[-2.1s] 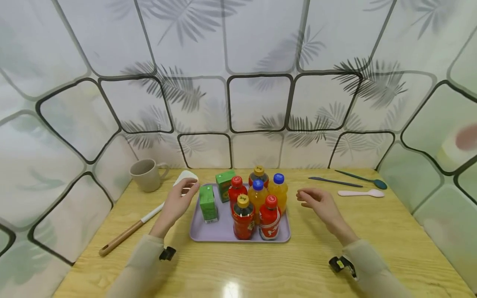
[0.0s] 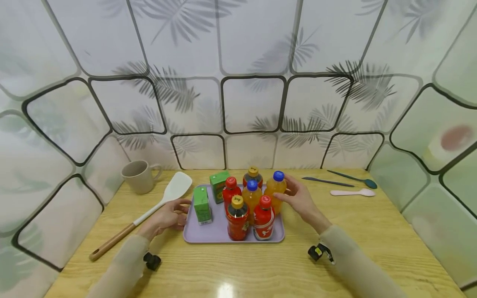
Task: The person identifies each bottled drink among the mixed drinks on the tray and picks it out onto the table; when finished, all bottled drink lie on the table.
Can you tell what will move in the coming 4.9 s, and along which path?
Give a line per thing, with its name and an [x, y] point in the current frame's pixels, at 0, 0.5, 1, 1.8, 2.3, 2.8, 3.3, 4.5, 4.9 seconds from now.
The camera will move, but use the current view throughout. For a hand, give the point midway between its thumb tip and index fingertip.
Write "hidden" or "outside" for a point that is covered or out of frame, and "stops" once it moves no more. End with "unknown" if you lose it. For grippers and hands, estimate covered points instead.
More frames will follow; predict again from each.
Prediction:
orange juice bottle with blue cap: [276, 191] [288, 189] [311, 194] [347, 193] [355, 194] stops
right hand: [275, 183] [290, 179] [315, 182] [351, 181] [361, 180] [361, 179] [361, 180] [345, 182] [324, 187]

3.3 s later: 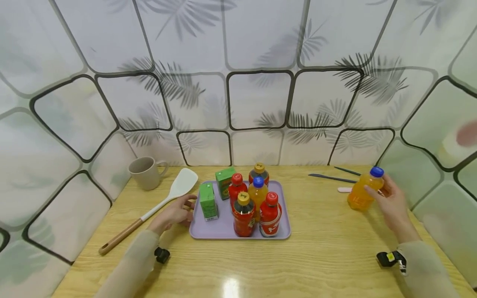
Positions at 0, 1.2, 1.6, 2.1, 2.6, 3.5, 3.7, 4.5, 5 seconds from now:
red bottle with red cap and white lettering: [271, 215] [271, 215] [271, 215] [271, 215] [271, 215] [269, 216] [270, 215] [280, 208] [295, 202]
right hand: [371, 177] [354, 180] [332, 185] [303, 193] [283, 201] [267, 208] [267, 208] [279, 201] [294, 195]

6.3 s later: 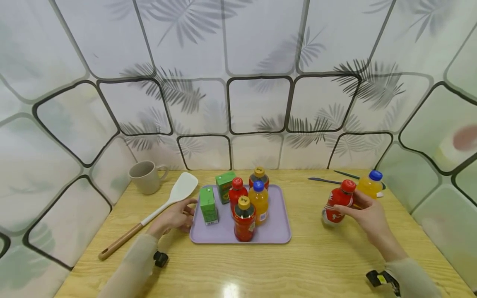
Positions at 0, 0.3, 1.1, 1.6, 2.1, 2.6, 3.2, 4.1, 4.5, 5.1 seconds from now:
red bottle with red cap and white lettering: [338, 203] [350, 203] [372, 207] [380, 209] [385, 209] stops
right hand: [342, 195] [353, 194] [375, 197] [383, 198] [387, 199] [384, 198] [392, 196] [376, 197] [340, 201] [303, 207]

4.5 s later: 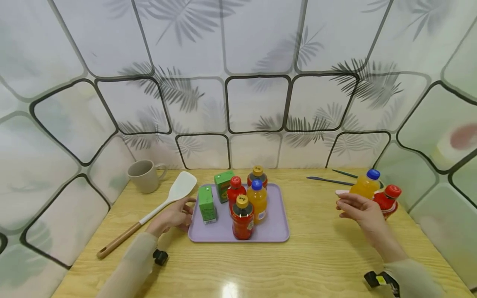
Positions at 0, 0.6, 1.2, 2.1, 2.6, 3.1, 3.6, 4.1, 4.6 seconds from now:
orange juice bottle with blue cap: [257, 201] [257, 201] [257, 201] [257, 201] [257, 202] [261, 204] [268, 202] [283, 196] [300, 195]
right hand: [338, 199] [301, 206] [277, 207] [258, 192] [255, 193] [258, 195] [268, 191] [284, 186] [303, 183]

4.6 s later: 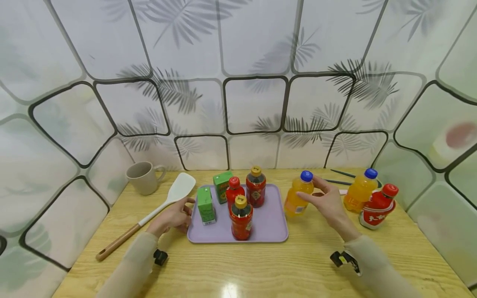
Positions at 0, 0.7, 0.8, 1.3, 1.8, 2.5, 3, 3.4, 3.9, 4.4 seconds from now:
orange juice bottle with blue cap: [299, 195] [316, 196] [318, 196] [329, 195] [336, 195] [339, 193] stops
right hand: [301, 183] [318, 184] [321, 184] [333, 183] [340, 183] [343, 180] [345, 179] [345, 178] [346, 175] [319, 181]

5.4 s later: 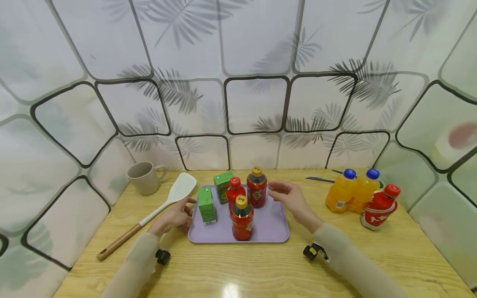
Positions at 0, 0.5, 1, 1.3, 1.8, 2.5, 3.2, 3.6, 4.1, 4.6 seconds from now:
dark tea bottle with red label and gold cap: [256, 187] [256, 187] [256, 188] [256, 187] [260, 190] [278, 191] [292, 190] [300, 192] [310, 193] [315, 194]
right hand: [268, 188] [262, 181] [258, 178] [256, 178] [259, 179] [277, 180] [293, 179] [303, 181] [312, 183] [316, 184]

